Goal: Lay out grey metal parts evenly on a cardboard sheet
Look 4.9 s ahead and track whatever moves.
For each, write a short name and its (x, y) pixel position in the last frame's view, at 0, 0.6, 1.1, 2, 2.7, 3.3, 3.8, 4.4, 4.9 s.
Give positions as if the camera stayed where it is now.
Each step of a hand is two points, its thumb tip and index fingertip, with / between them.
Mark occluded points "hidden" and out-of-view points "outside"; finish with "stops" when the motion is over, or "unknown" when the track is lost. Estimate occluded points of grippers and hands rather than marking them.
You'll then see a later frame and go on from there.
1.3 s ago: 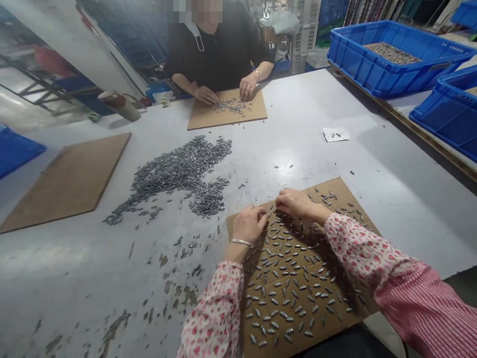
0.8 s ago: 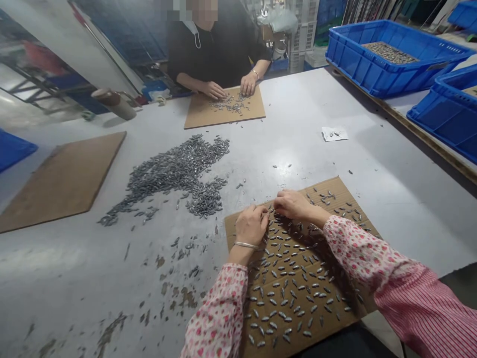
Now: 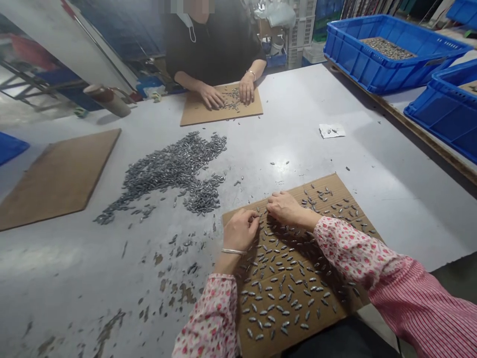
left hand: (258, 218)/(259, 219) (260, 222)/(262, 223) (267, 218)/(266, 221) (271, 210)/(270, 212) (278, 209)/(277, 213) (284, 210)/(284, 210) (287, 208)/(285, 209) (271, 202)/(271, 203) (286, 203)/(285, 203)
right hand: (270, 213)/(272, 213) (293, 205)/(293, 206) (286, 208)/(286, 208) (278, 197)/(278, 196) (285, 211)/(286, 210) (297, 199)/(297, 200) (292, 204)/(294, 204) (283, 198)/(287, 198) (296, 203)/(295, 201)

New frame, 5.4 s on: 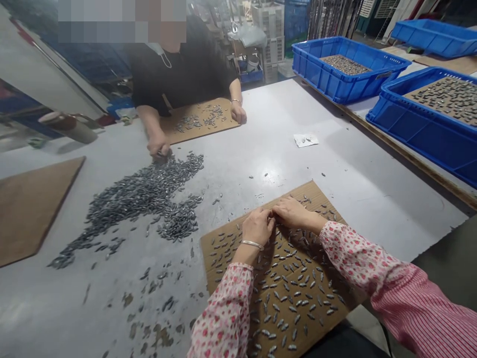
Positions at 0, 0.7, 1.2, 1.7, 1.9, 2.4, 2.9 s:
left hand: (273, 218)/(272, 218) (269, 214)/(269, 215) (267, 209)/(267, 212) (253, 213)/(253, 214) (257, 214)/(257, 214) (270, 216)/(270, 216) (271, 216)/(269, 216)
right hand: (277, 216)/(277, 215) (280, 208)/(279, 207) (277, 211)/(278, 211) (276, 216)/(277, 217) (275, 215)/(276, 217) (286, 209)/(285, 209) (274, 208)/(274, 208)

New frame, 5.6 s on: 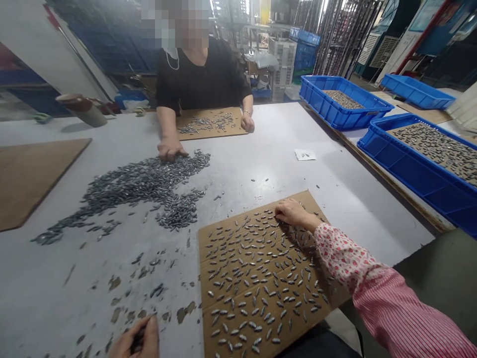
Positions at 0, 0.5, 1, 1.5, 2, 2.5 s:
right hand: (277, 215)/(278, 216) (278, 214)/(279, 214) (278, 219)/(278, 219) (276, 218)/(278, 219) (280, 227)/(280, 226) (272, 231)/(274, 230)

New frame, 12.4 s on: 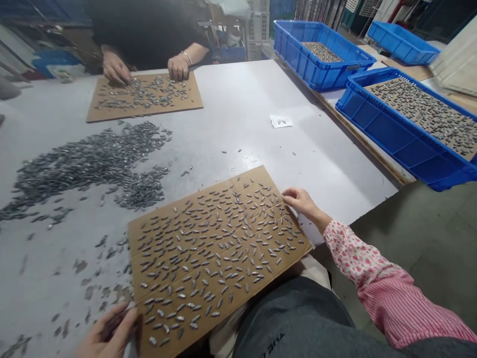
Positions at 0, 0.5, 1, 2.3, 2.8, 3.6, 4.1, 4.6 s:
cardboard sheet with metal parts: (212, 249) (232, 231) stops
handful of grey metal parts: hidden hidden hidden hidden (161, 193) (229, 178) (243, 184) hidden
right hand: (286, 198)/(281, 197) (281, 211)/(282, 212) (276, 213)/(279, 213) (284, 186)/(283, 188) (288, 189)/(287, 190) (286, 187)/(285, 190) (285, 188)/(283, 191) (259, 183)/(259, 183)

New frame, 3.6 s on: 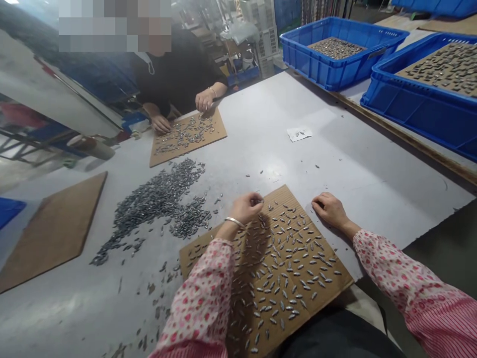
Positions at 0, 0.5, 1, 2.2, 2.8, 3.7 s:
handful of grey metal parts: (256, 201) (269, 203) hidden hidden hidden hidden
left hand: (260, 204)/(260, 201) (271, 205)/(274, 198) (269, 205)/(270, 205) (276, 202)/(274, 204) (280, 205)/(282, 205) (278, 206)/(281, 207)
right hand: (314, 202)/(313, 205) (313, 203)/(312, 206) (285, 200)/(285, 200) (285, 192)/(285, 192) (289, 197)/(286, 195) (289, 202)/(291, 204)

